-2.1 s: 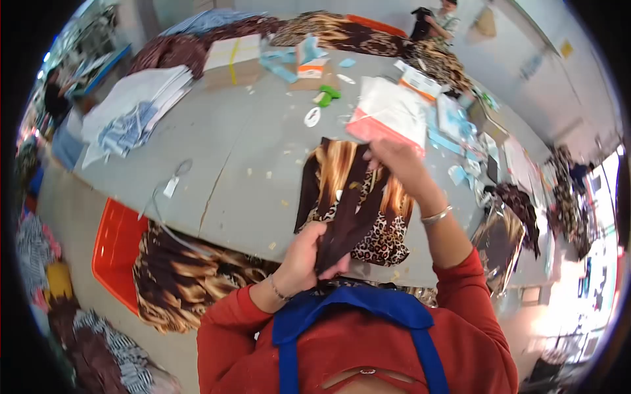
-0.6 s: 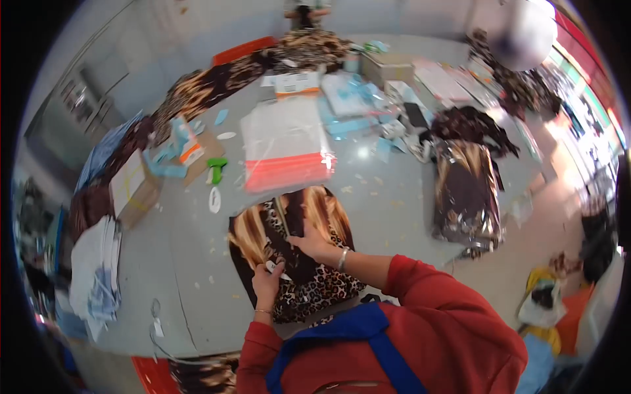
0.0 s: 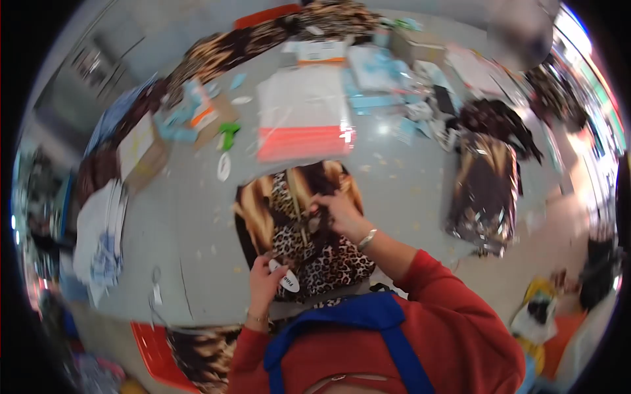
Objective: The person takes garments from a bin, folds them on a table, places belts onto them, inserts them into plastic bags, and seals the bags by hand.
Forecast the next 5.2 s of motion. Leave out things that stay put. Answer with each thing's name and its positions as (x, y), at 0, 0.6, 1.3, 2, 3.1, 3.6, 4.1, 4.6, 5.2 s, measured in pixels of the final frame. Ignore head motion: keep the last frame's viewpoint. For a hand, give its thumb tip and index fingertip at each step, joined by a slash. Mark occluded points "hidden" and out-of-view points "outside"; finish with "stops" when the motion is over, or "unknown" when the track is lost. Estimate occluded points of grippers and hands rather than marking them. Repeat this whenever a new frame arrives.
dark brown fabric belt: (320, 222) (297, 233) (306, 223) (313, 235) hidden hidden (319, 241) stops
clear plastic bag with red seal strip: (304, 113) (304, 113) (304, 113) (301, 112) (310, 209) (315, 227) (256, 151) (279, 144) (292, 162)
left hand: (283, 268)/(275, 261) (283, 252)/(279, 254) (307, 223)/(300, 217) (328, 218)/(303, 191) (301, 241)/(305, 239) (257, 243)/(249, 225) (220, 195)/(216, 182) (241, 183)/(236, 173) (246, 199)/(235, 188)
right hand: (315, 196)/(317, 194) (308, 223)/(297, 224) (324, 172)/(325, 175) (316, 137)/(318, 130) (320, 247)/(320, 244) (317, 291)/(320, 280) (353, 136)/(369, 129) (324, 156)/(324, 152) (317, 174)/(316, 172)

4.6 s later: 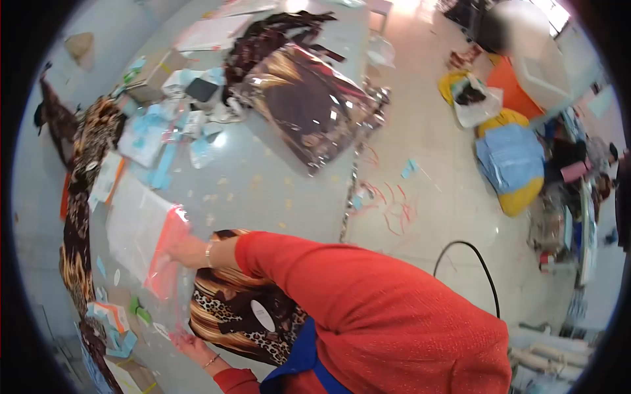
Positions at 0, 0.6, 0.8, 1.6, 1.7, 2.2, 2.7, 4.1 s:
leopard and gold print dress: (246, 300) (246, 300) (246, 300) (257, 297) (258, 300) (268, 302) (267, 298) (263, 300)
dark brown fabric belt: (246, 305) (246, 305) (246, 305) (263, 317) (263, 318) (270, 326) (270, 316) (273, 312)
clear plastic bag with red seal strip: (158, 281) (173, 281) (175, 286) (180, 312) (181, 316) (192, 298) (201, 292) (217, 291)
left hand: (178, 333)/(169, 331) (192, 337)/(182, 338) (198, 342)/(187, 344) (218, 326)/(193, 324) (221, 325)/(194, 321) (228, 324)/(204, 315) (225, 324)/(200, 325) (241, 340)/(215, 337)
right hand: (176, 261)/(173, 258) (193, 269)/(192, 266) (194, 272)/(194, 269) (213, 290)/(208, 287) (214, 298)/(207, 297) (215, 304)/(196, 300) (219, 283)/(205, 254) (229, 71)/(227, 76)

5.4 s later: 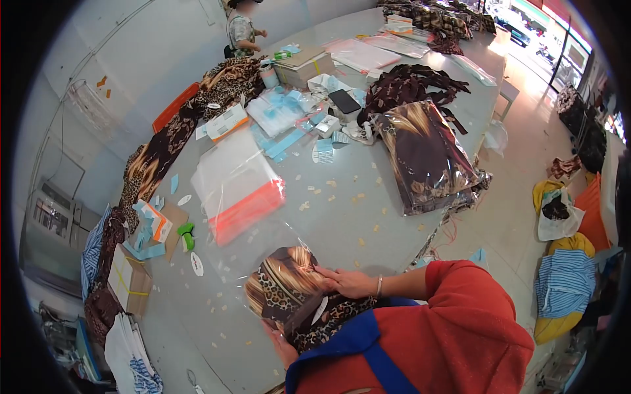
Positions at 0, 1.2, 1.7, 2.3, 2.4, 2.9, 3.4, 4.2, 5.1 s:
leopard and gold print dress: (304, 298) (266, 277) (252, 258) (262, 267) (261, 266) (272, 259) (280, 256) (276, 266) (291, 268)
dark brown fabric belt: (312, 309) (264, 274) (248, 254) (257, 262) (257, 261) (268, 255) (275, 251) (281, 260) hidden
clear plastic bag with red seal strip: (281, 271) (253, 262) (252, 258) (262, 267) (261, 266) (272, 259) (280, 256) (276, 266) (291, 268)
left hand: (272, 331)/(262, 319) (269, 319)/(266, 310) (248, 315)/(242, 306) (286, 308)/(290, 300) (291, 303)/(283, 292) (291, 295)/(264, 286) (296, 293)/(265, 272) (312, 305)/(272, 295) (307, 318)/(308, 313)
right hand: (325, 282)/(318, 267) (301, 257)/(296, 266) (310, 270)/(305, 275) (293, 302)/(281, 291) (294, 300)/(280, 287) (300, 298)/(295, 273) (302, 303)/(299, 278) (300, 267)/(303, 251) (311, 311)/(313, 311)

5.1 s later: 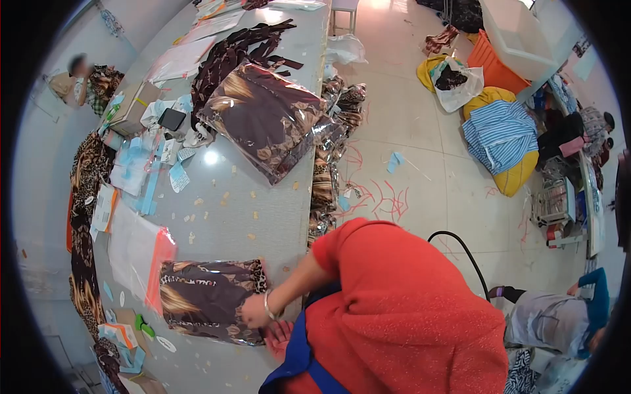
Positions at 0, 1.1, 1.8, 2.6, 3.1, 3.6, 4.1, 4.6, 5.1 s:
leopard and gold print dress: (214, 300) (214, 310) (205, 323) (208, 318) (210, 318) (201, 318) stops
clear plastic bag with red seal strip: (214, 300) (214, 310) (205, 323) (208, 318) (210, 318) (201, 318) stops
left hand: (262, 330)/(264, 323) (275, 338)/(280, 335) (270, 322)/(233, 313) (262, 317)/(238, 304) (256, 321)/(239, 304) (241, 332)/(236, 311) (241, 335)/(235, 313) (262, 347)/(246, 334) (255, 358)/(250, 353)
right hand: (252, 327)/(256, 325) (244, 295)/(249, 297) (244, 297)/(245, 299) (269, 310)/(262, 309) (267, 309)/(263, 306) (288, 284)/(276, 292) (264, 291)/(260, 300) (256, 295)/(257, 293) (246, 290)/(252, 288)

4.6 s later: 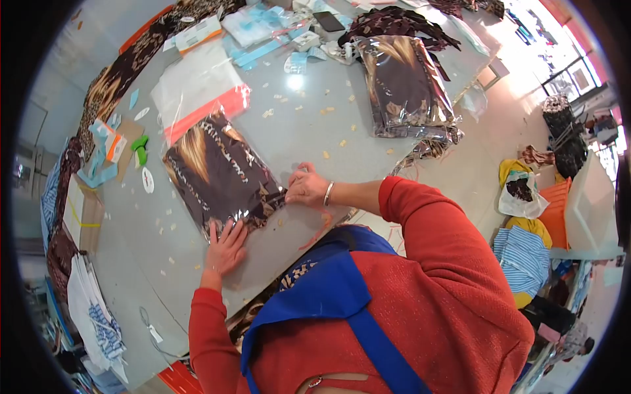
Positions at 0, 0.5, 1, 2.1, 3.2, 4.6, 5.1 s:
leopard and gold print dress: (223, 177) (222, 181) (220, 181) (350, 63) (402, 74) (397, 76) (397, 76)
clear plastic bag with red seal strip: (223, 177) (222, 181) (220, 181) (350, 63) (402, 74) (397, 76) (397, 76)
leopard and gold print dress: hidden hidden hidden hidden hidden (227, 363) (219, 393)
left hand: (245, 251)/(244, 228) (228, 256)/(229, 248) (217, 248)/(210, 255) (281, 234)/(267, 217) (259, 261)/(245, 249) (235, 369)/(230, 362) outside/(213, 393)
right hand: (290, 202)/(290, 201) (285, 191)/(289, 194) (273, 190)/(282, 182) (354, 54)/(355, 52) (414, 71)/(422, 58) (263, 336)/(244, 341) (256, 359)/(230, 353)

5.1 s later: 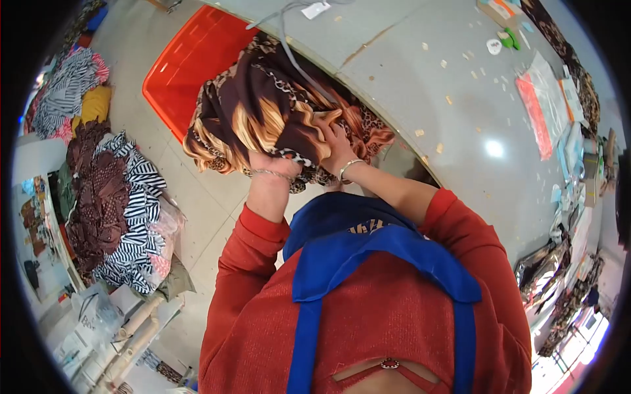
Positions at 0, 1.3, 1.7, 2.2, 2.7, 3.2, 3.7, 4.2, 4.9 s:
leopard and gold print dress: (271, 113) (342, 24) (515, 201) (501, 192) (497, 188) (487, 197) (482, 210) (486, 203) (482, 209)
right hand: (315, 160)/(319, 123) (531, 133)/(534, 95) (596, 114)/(598, 99) (481, 184)/(492, 164) (515, 212)/(513, 205) (509, 165)/(511, 157) (496, 264)/(495, 264) (495, 180)/(505, 165) (499, 234)/(507, 232)

